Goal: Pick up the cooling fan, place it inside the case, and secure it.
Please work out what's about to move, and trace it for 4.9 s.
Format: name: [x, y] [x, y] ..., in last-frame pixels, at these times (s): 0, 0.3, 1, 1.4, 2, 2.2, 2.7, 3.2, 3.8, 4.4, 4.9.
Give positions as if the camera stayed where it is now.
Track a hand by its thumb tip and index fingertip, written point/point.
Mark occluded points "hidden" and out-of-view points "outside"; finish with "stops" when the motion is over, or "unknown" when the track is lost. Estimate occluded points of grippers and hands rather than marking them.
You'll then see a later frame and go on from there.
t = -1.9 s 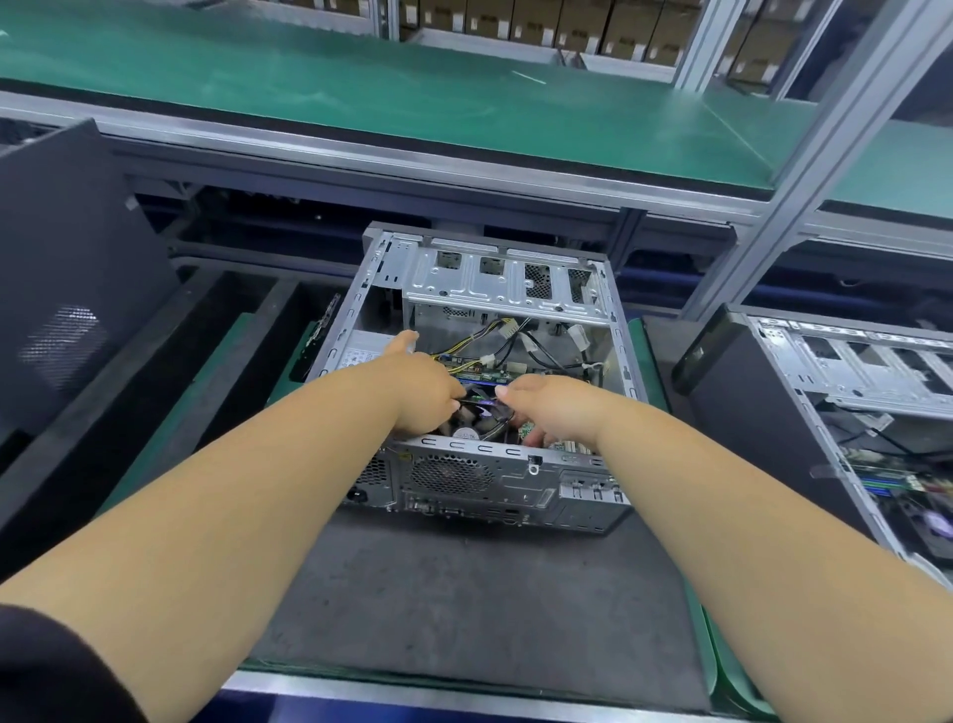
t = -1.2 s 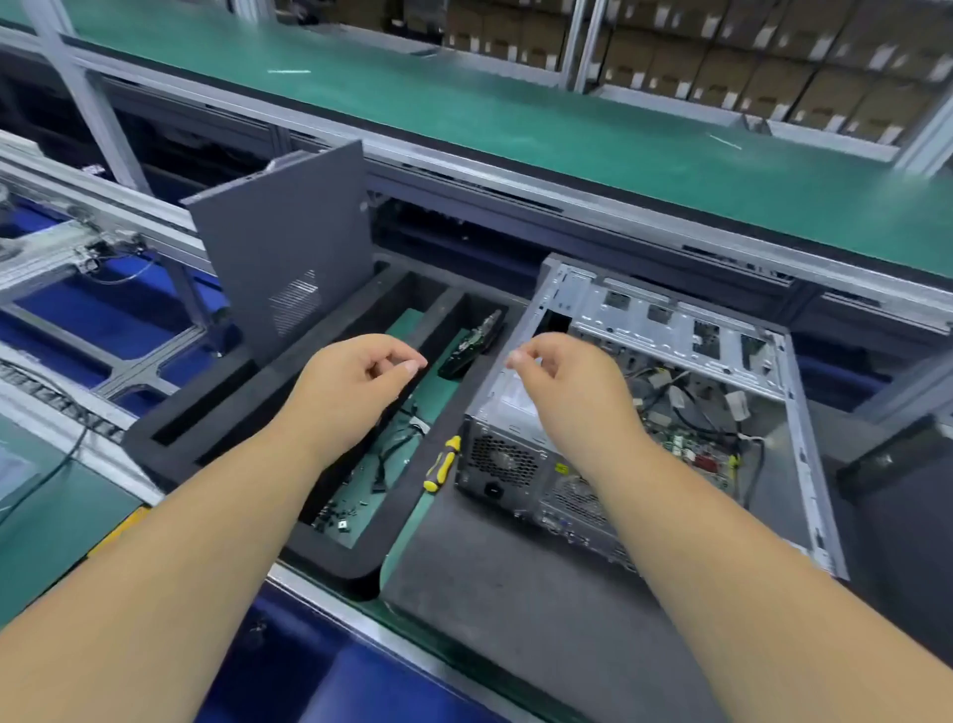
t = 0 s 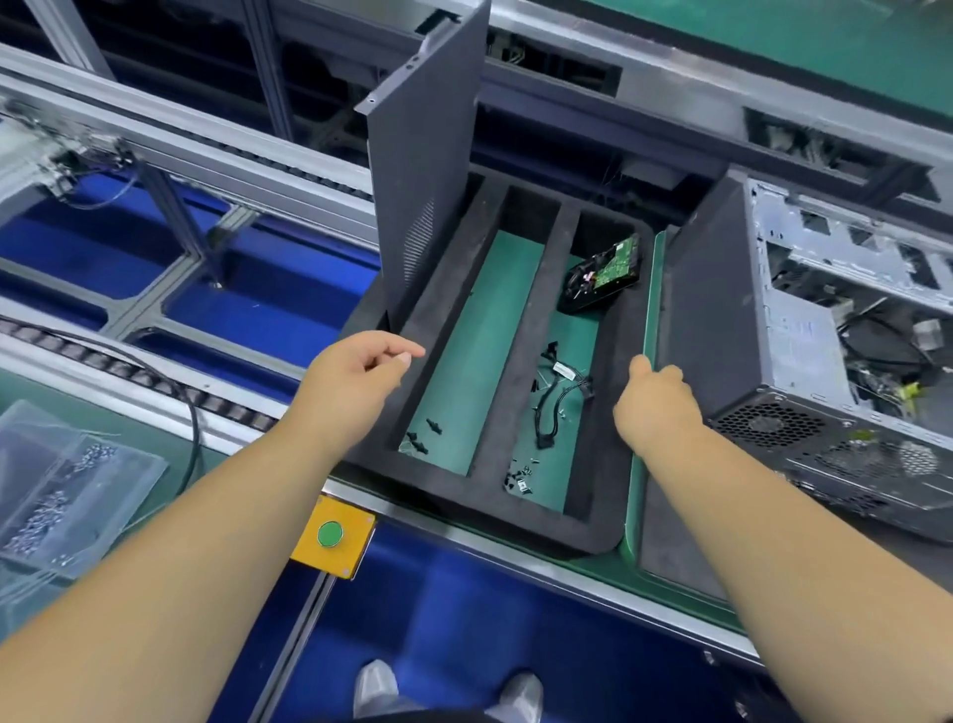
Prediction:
yellow and black screwdriver: [630, 386] [623, 345] [550, 437] [556, 429] [616, 364] [617, 353] [640, 348] [786, 444] outside outside outside
black cooling fan: [936, 459] [936, 459] [936, 459] [936, 459] [936, 459] [936, 459] [936, 459] [936, 459] [936, 459] [936, 459] [849, 443]
small black screw: hidden hidden hidden hidden [542, 388] [548, 375] [560, 361] [689, 420] outside outside outside
left hand: [395, 350]/[420, 347] [434, 365]/[457, 362] [458, 391]/[480, 388] [459, 396]/[479, 393] [526, 381]/[534, 387] [534, 375]/[539, 380] [544, 363]/[555, 362] [662, 407]/[675, 415] outside outside [914, 405]/[875, 398]
right hand: [641, 407]/[644, 374] [637, 343]/[636, 337] [555, 413]/[557, 421] [563, 406]/[565, 413] [648, 329]/[647, 345] [655, 315]/[652, 328] [691, 312]/[690, 324] [849, 460]/[862, 453] outside outside outside

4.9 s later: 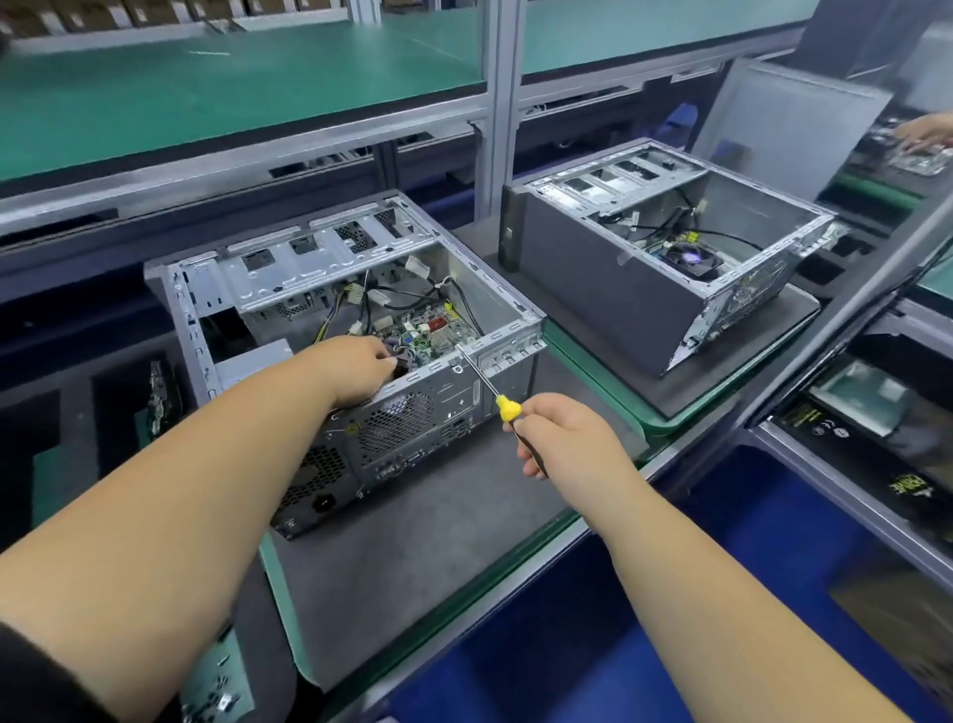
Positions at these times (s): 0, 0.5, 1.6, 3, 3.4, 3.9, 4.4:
yellow and black screwdriver: [509, 410] [520, 441] [497, 457] [482, 443] stops
small black screw: [463, 353] [464, 381] [449, 409] [435, 393] hidden hidden hidden
left hand: [392, 355]/[385, 361] [395, 359]/[405, 361] [341, 383]/[361, 393] [379, 369]/[383, 384] [382, 368]/[388, 384] [382, 379]/[372, 389] [383, 376]/[371, 388]
right hand: [519, 420]/[505, 432] [533, 451]/[518, 461] [507, 465]/[502, 476] [499, 451]/[474, 461] [471, 440]/[472, 457] [481, 444]/[470, 469] [466, 452]/[480, 473]

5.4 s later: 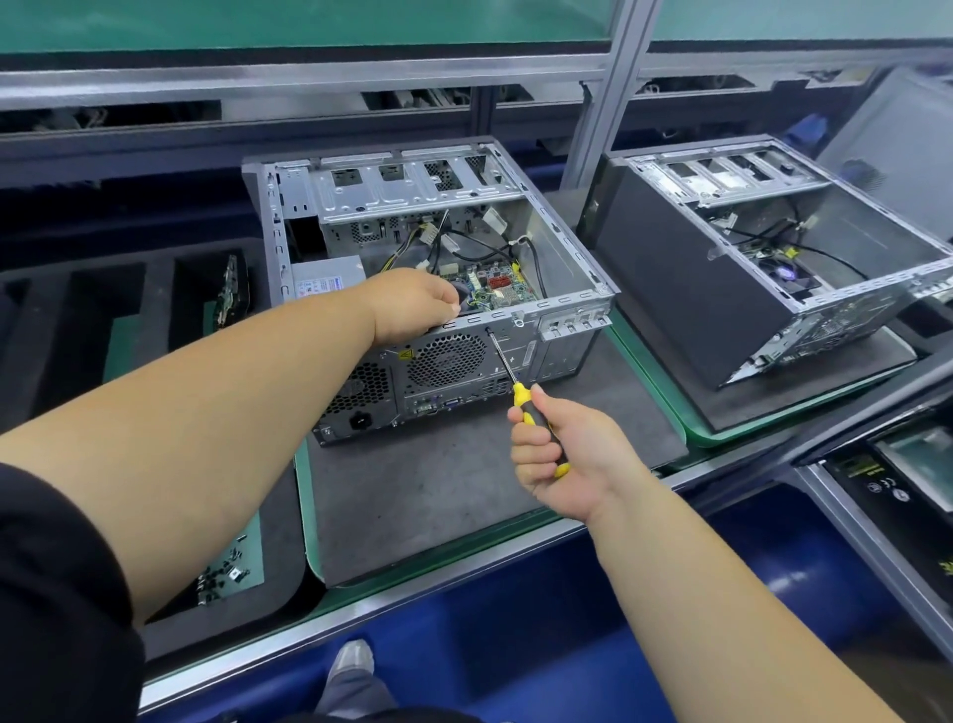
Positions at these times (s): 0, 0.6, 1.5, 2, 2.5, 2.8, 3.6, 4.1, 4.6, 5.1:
left hand: [445, 309]/[427, 317] [447, 307]/[427, 320] [449, 305]/[429, 321] [451, 299]/[430, 321] [451, 300]/[430, 319] [452, 300]/[430, 321] [451, 303]/[433, 321] [462, 298]/[443, 325] [485, 363]/[490, 380] [495, 326]/[502, 340]
right hand: [526, 391]/[513, 418] [522, 387]/[537, 422] [533, 383]/[498, 420] [525, 382]/[526, 415] [535, 378]/[511, 408] [528, 386]/[495, 423] [523, 388]/[499, 421] [515, 394]/[498, 416] [507, 394]/[510, 407] [522, 403]/[527, 417]

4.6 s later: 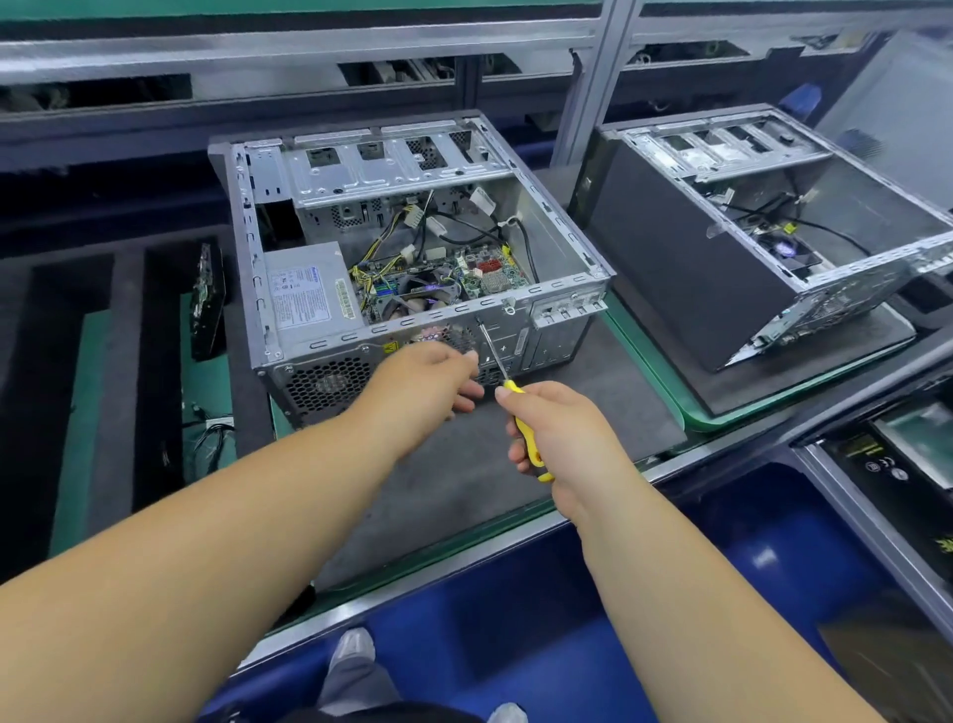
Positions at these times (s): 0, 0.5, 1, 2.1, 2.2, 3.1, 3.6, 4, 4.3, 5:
yellow and black screwdriver: [512, 392] [527, 398] [541, 411] [511, 414] stops
black cooling fan: [432, 335] [432, 335] [432, 335] [432, 335] [419, 316] [432, 337] stops
left hand: [474, 354]/[480, 372] [484, 314]/[492, 329] [440, 422]/[436, 435] [356, 311]/[367, 293] [341, 294]/[352, 275] [405, 321]/[402, 290] [391, 360]/[408, 304] [398, 351]/[373, 310] [396, 333]/[372, 301] [385, 325]/[379, 314]
right hand: [498, 386]/[502, 399] [515, 395]/[521, 409] [535, 415]/[537, 411] [455, 259]/[440, 264] [450, 270]/[432, 274] [463, 289]/[455, 296] [487, 307]/[472, 318] [466, 332]/[468, 316] [468, 329]/[469, 315] [473, 324]/[470, 284]

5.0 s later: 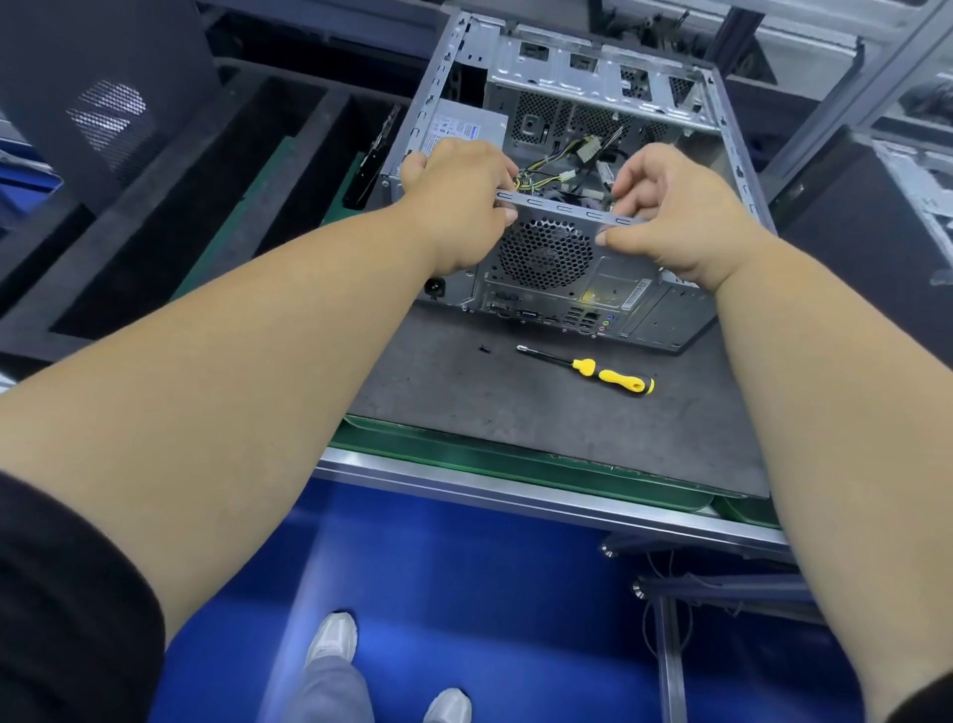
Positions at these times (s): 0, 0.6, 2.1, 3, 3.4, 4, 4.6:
yellow and black screwdriver: [585, 367] [585, 367] [585, 367] [584, 369] [517, 366] [562, 346] [657, 229]
left hand: [511, 200]/[512, 193] [513, 204]/[513, 203] [514, 200]/[524, 187] [518, 206]/[518, 202] [519, 208]/[534, 204] [547, 228]/[537, 219] [584, 197]/[590, 201]
right hand: [596, 242]/[615, 198] [595, 240]/[614, 209] [600, 243]/[599, 217] [580, 369]/[585, 357] [491, 361]/[493, 336] [531, 336]/[522, 326] [587, 208]/[590, 200]

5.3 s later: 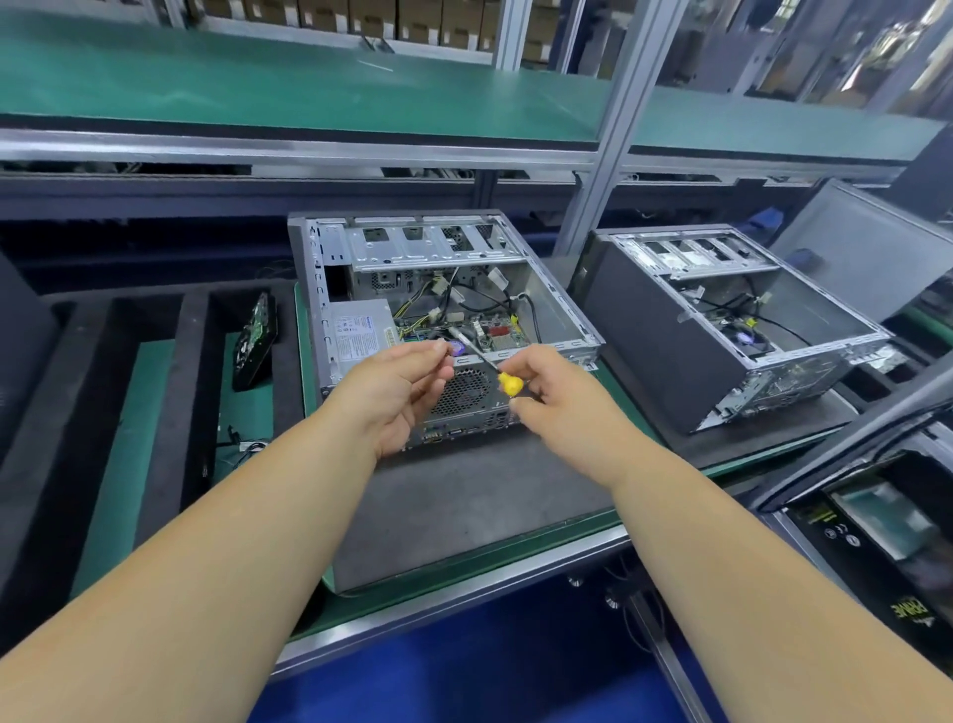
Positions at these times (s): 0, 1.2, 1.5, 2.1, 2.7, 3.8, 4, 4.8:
yellow and black screwdriver: [511, 385] [620, 373] [594, 350] [562, 370] [556, 415] [540, 433] [535, 435] [532, 431]
small black screw: hidden [548, 345] [526, 307] [520, 337] [515, 364] [513, 376] [508, 377] [505, 377]
left hand: [445, 346]/[450, 350] [543, 338]/[548, 339] [500, 267]/[506, 282] [469, 362]/[478, 371] [492, 330]/[482, 341] [495, 373]/[495, 359] [492, 371]/[496, 358] [490, 367]/[494, 344]
right hand: [515, 402]/[499, 375] [598, 384]/[598, 379] [576, 360]/[578, 356] [555, 372]/[557, 375] [549, 417]/[547, 420] [535, 430]/[530, 436] [530, 430]/[525, 438] [527, 427]/[521, 437]

